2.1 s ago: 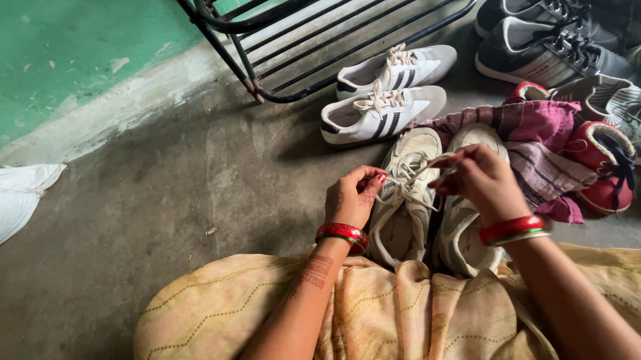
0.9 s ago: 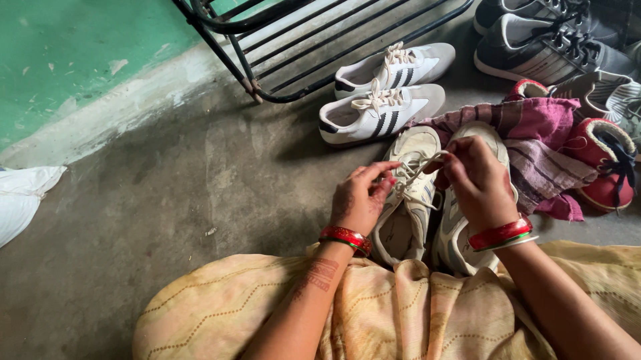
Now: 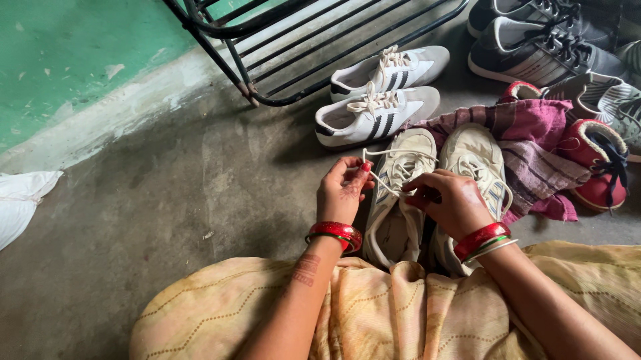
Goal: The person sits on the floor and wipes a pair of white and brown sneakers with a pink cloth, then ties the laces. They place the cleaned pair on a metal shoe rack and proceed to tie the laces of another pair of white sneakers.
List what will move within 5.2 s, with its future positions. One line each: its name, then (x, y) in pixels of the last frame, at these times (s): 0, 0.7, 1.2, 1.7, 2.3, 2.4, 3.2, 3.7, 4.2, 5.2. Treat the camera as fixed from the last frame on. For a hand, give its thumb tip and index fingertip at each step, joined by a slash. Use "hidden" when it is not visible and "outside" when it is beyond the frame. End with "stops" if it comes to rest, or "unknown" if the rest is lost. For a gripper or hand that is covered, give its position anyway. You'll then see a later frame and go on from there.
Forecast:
off-white sneaker with side stripes: (401, 197) (400, 197) (404, 196) (402, 196) (404, 195) (404, 195) (402, 200) (401, 196) (398, 193) (388, 193)
left hand: (366, 167)/(367, 168) (367, 167)/(369, 168) (382, 193)/(380, 184) (391, 200)/(394, 188) (392, 210)/(394, 187) (392, 207)/(392, 188) (367, 177)/(334, 159) (380, 206)/(370, 193) (382, 203)/(388, 179) (460, 208)/(473, 179)
right hand: (412, 199)/(405, 187) (412, 199)/(405, 189) (446, 170)/(452, 147) (409, 202)/(404, 191) (421, 188)/(416, 172) (422, 184)/(418, 166) (444, 165)/(452, 127) (411, 214)/(428, 192) (448, 204)/(455, 187) (484, 195)/(490, 189)

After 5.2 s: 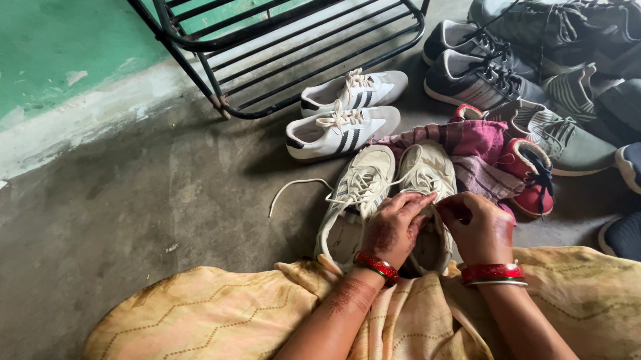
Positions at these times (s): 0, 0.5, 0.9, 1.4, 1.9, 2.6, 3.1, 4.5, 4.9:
left hand: (422, 218)/(434, 192) (425, 209)/(427, 205) (423, 218)/(427, 205) (421, 214)/(420, 209) (425, 217)/(422, 210) (419, 213)/(414, 208) (418, 209)/(415, 203) (428, 223)/(430, 204) (425, 219)/(424, 207)
right hand: (443, 207)/(448, 201) (438, 214)/(442, 204) (439, 221)/(438, 209) (429, 222)/(435, 215) (434, 220)/(447, 217) (438, 213)/(447, 211) (439, 210)/(443, 202) (443, 217)/(443, 202) (437, 218)/(438, 205)

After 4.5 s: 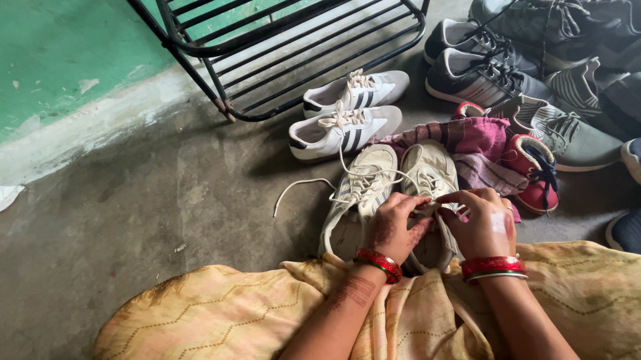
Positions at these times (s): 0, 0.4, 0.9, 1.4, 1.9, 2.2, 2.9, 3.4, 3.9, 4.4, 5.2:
pink striped cloth: (479, 154) (479, 154) (479, 154) (479, 154) (479, 154) (479, 154) (475, 152) (503, 159) (438, 188) (476, 176) (425, 189)
left hand: (428, 219)/(429, 200) (424, 215)/(424, 203) (418, 205)/(416, 200) (368, 185)/(368, 169) (384, 189)/(361, 155) (423, 224)/(420, 195) (410, 231)/(395, 211) (403, 220)/(385, 197) (407, 225)/(394, 205) (400, 219)/(397, 195) (400, 220)/(394, 205)
right hand: (443, 213)/(443, 198) (437, 214)/(437, 201) (443, 208)/(447, 199) (496, 191)/(498, 186) (479, 198)/(518, 171) (440, 220)/(450, 209) (470, 176)/(469, 157) (565, 132)/(555, 143) (453, 170)/(465, 160) (482, 197)/(480, 170) (439, 207)/(430, 184)

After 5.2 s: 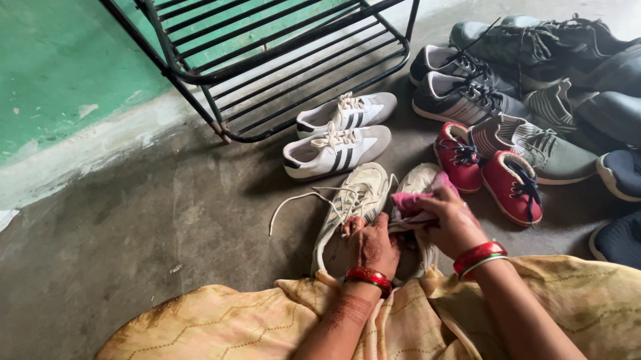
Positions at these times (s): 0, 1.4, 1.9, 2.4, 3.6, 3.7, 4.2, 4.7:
pink striped cloth: (417, 205) (423, 163) (378, 199) (378, 193) (350, 209) (369, 194) (414, 187) (393, 230)
left hand: (394, 235)/(388, 220) (328, 222)/(342, 228) (312, 225)/(348, 223) (314, 227)/(349, 216) (312, 223)/(351, 212) (313, 224)/(351, 214) (331, 219)/(353, 209) (388, 253)/(343, 224)
right hand: (431, 222)/(422, 198) (424, 192)/(413, 187) (390, 225)/(372, 208) (384, 221)/(369, 199) (377, 228)/(354, 222) (389, 213)/(368, 206) (441, 197)/(414, 180) (429, 236)/(403, 225)

